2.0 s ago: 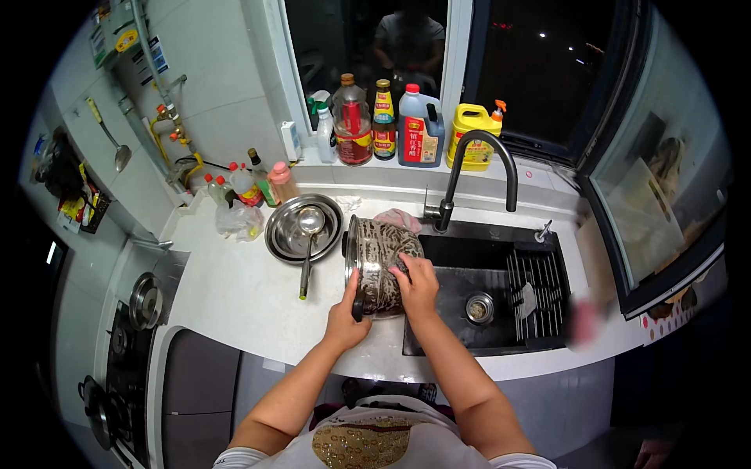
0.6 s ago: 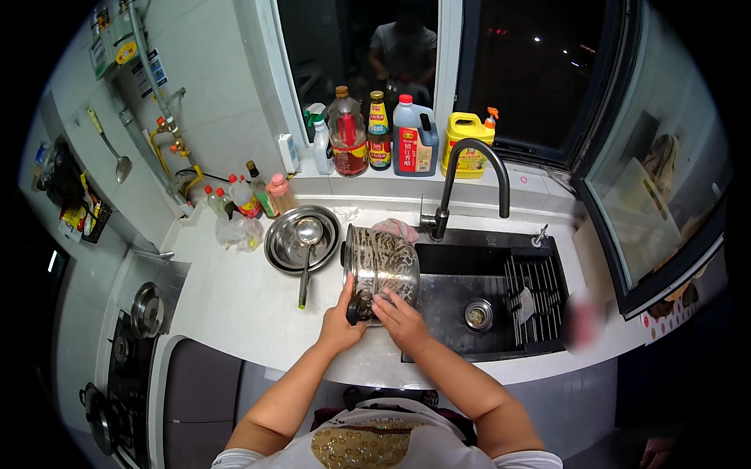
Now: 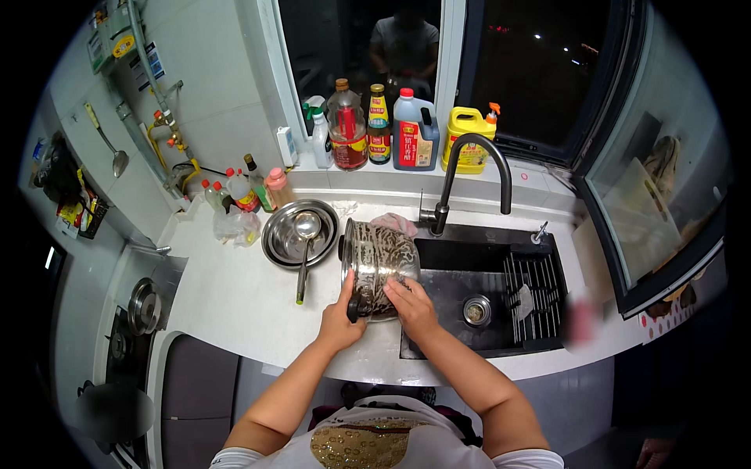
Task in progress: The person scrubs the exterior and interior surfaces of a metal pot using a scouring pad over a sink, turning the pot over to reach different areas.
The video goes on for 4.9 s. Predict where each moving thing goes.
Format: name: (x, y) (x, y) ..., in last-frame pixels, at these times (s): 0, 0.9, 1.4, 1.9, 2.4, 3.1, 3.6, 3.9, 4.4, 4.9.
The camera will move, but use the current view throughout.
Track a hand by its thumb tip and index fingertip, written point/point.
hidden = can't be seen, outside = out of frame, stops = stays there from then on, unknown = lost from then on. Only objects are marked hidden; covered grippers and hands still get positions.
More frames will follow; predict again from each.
steel wool scouring pad: (397, 283) (391, 285) (390, 276) (382, 288) (379, 298) (406, 249) (405, 236) (382, 252) hidden hidden
left hand: (361, 318)/(348, 267) (362, 319)/(349, 266) (360, 320)/(347, 267) (357, 319)/(346, 266) (360, 316)/(348, 264) (354, 321)/(347, 268) (349, 321)/(341, 268) (345, 329)/(335, 277) (346, 331)/(334, 280) (348, 332)/(334, 283)
right hand: (400, 296)/(388, 286) (396, 304)/(383, 292) (393, 289)/(380, 282) (387, 304)/(375, 294) (383, 309)/(374, 301) (407, 265)/(396, 253) (406, 245)/(398, 235) (384, 266)/(375, 254) (374, 239)/(359, 231) (367, 254)/(356, 243)

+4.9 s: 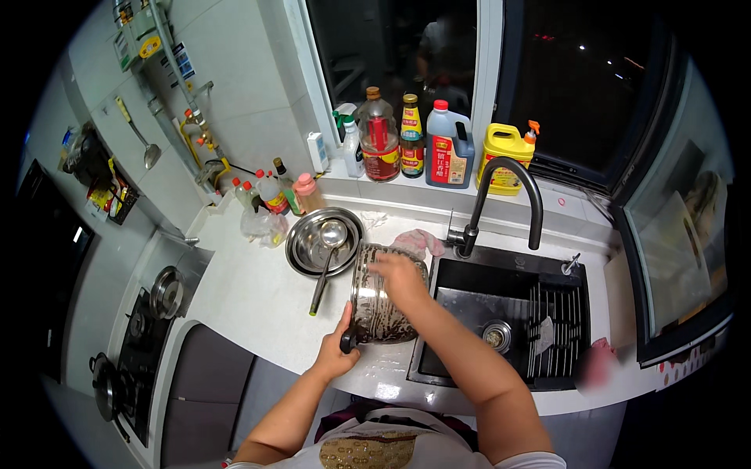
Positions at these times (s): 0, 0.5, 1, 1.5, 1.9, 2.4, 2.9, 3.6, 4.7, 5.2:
stainless steel pot with black handles: (387, 295) (388, 298) (388, 299) (388, 294) (399, 302) (401, 306) (399, 308) (401, 306) (405, 306) (407, 306)
steel wool scouring pad: hidden hidden (391, 274) (383, 325) (413, 312) (409, 309) (412, 297) (435, 312) (417, 326) (424, 312)
left hand: (355, 350)/(346, 301) (354, 355)/(348, 307) (358, 353)/(351, 306) (359, 340)/(350, 293) (379, 331)/(379, 282) (384, 334)/(378, 284) (391, 328)/(379, 276) (393, 326)/(379, 274) (399, 327)/(384, 272) (401, 328)/(387, 273)
right hand: (383, 275)/(372, 262) (370, 258)/(364, 250) (394, 287)/(382, 276) (391, 333)/(379, 325) (420, 322)/(410, 310) (425, 309)/(421, 300) (413, 300)/(408, 293) (434, 314)/(434, 303) (417, 333)/(414, 323) (427, 316)/(424, 305)

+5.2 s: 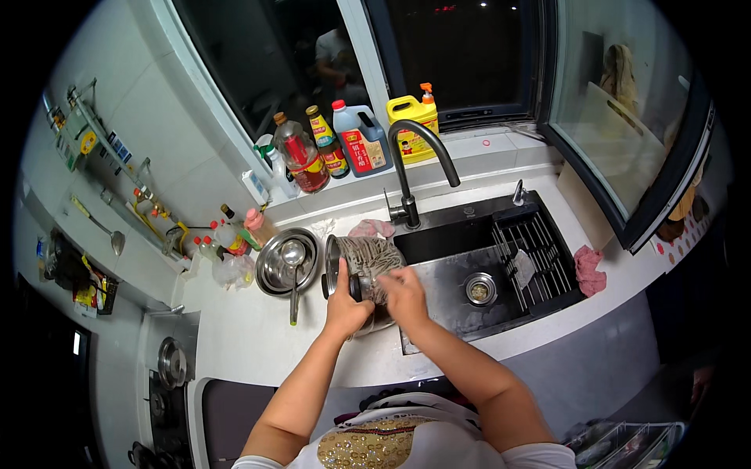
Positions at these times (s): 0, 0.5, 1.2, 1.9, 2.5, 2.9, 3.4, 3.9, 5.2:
steel wool scouring pad: (384, 283) (377, 300) (363, 277) (366, 289) (385, 290) (376, 282) (386, 280) (387, 271) (372, 283)
left hand: (368, 304)/(339, 262) (360, 307)/(337, 261) (351, 315)/(331, 266) (361, 319)/(342, 268) stops
right hand: (389, 286)/(381, 276) (380, 308)/(372, 299) (365, 277)/(360, 272) (367, 295)/(363, 290) (386, 290)/(383, 284) (377, 285)/(374, 278) (385, 283)/(382, 276) (385, 273)/(383, 266) (365, 286)/(364, 279)

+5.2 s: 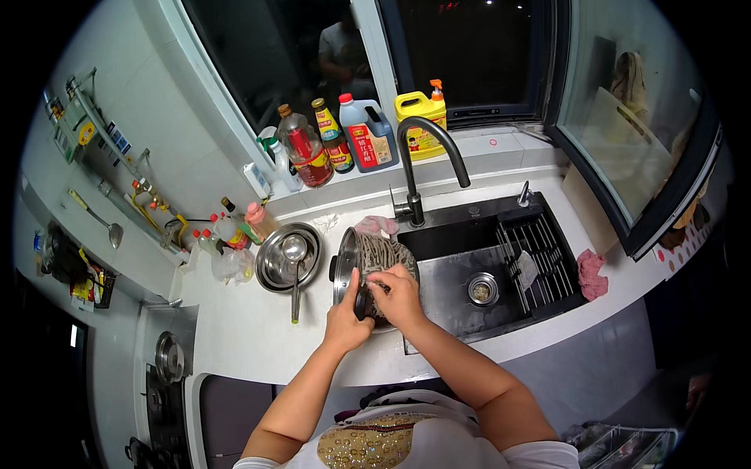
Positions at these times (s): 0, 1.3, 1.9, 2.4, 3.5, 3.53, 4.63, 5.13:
steel wool scouring pad: (378, 284) (380, 292) (370, 308) (382, 288) (384, 289) (386, 288) (382, 284) (374, 259)
left hand: (366, 321)/(352, 268) (361, 318)/(341, 270) (359, 320)/(339, 272) (369, 324)/(348, 272) (364, 306)/(353, 282) (365, 305)/(355, 282) (386, 289)/(375, 276) (379, 289)/(368, 276)
right hand: (371, 286)/(370, 279) (375, 291)/(375, 286) (369, 303)/(367, 297) (380, 283)/(379, 278) (377, 288)/(378, 280) (379, 287)/(380, 278) (383, 285)/(376, 274) (380, 270)/(372, 260)

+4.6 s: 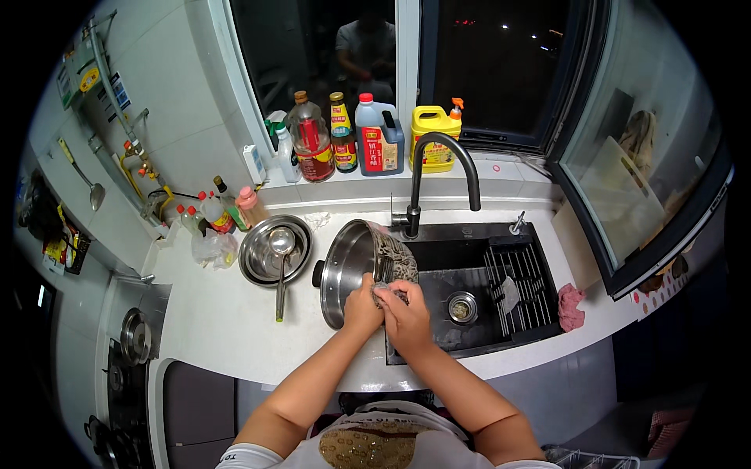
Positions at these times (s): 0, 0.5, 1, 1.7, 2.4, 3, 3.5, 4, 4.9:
stainless steel pot with black handles: (367, 273) (363, 272) (364, 283) (372, 285) stops
steel wool scouring pad: (385, 293) (379, 266) (372, 257) (377, 278) (368, 290) (367, 298) (396, 299) (398, 291) (402, 277)
left hand: (380, 297)/(371, 281) (372, 295)/(363, 280) (372, 289)/(359, 284) (362, 300)/(356, 286) (352, 307)/(347, 295) (356, 307)/(349, 293) (405, 311)/(394, 297) (410, 316)/(407, 312) (414, 317)/(410, 315)
right hand: (386, 293)/(381, 282) (384, 278)/(378, 266) (375, 267)/(372, 252) (367, 284)/(368, 274) (361, 290)/(360, 280) (362, 296)/(361, 283) (406, 310)/(391, 301) (407, 308)/(397, 298) (413, 304)/(404, 293)

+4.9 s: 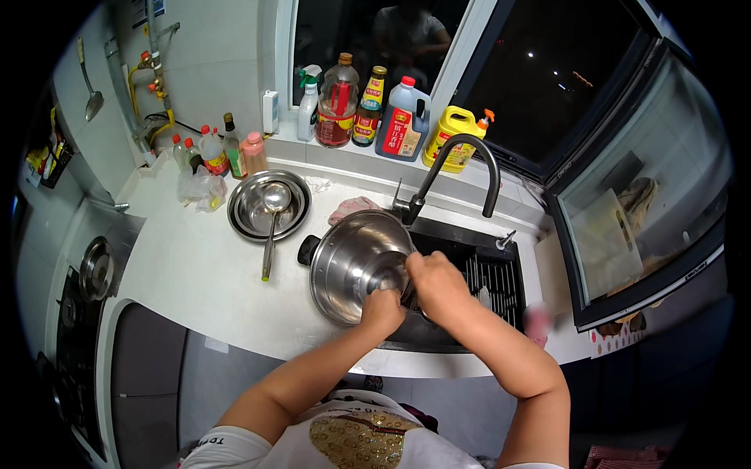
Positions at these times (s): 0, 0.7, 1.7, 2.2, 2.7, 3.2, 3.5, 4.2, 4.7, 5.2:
stainless steel pot with black handles: (364, 267) (363, 264) (368, 264) (341, 281) (349, 288) (339, 285) (345, 292) (346, 296) (348, 298) (351, 300)
steel wool scouring pad: (412, 264) (456, 256) (371, 304) (372, 284) (362, 274) (375, 263) (370, 263) (361, 266) (362, 277) (359, 277)
left hand: (402, 306)/(398, 303) (388, 299)/(384, 299) (346, 299)/(335, 259) (317, 309)/(307, 258) (317, 322)/(319, 267) (308, 286)/(301, 272) (313, 273)/(301, 290) (326, 278)/(312, 295) (337, 283)/(321, 298) (337, 282)/(321, 296)
right hand: (416, 292)/(411, 280) (445, 258)/(455, 251) (374, 310)/(372, 298) (372, 290)/(370, 277) (366, 281)/(361, 268) (368, 274)/(363, 261) (366, 276)/(359, 267) (362, 270)/(359, 263) (363, 272)/(368, 265) (363, 276)/(364, 268)

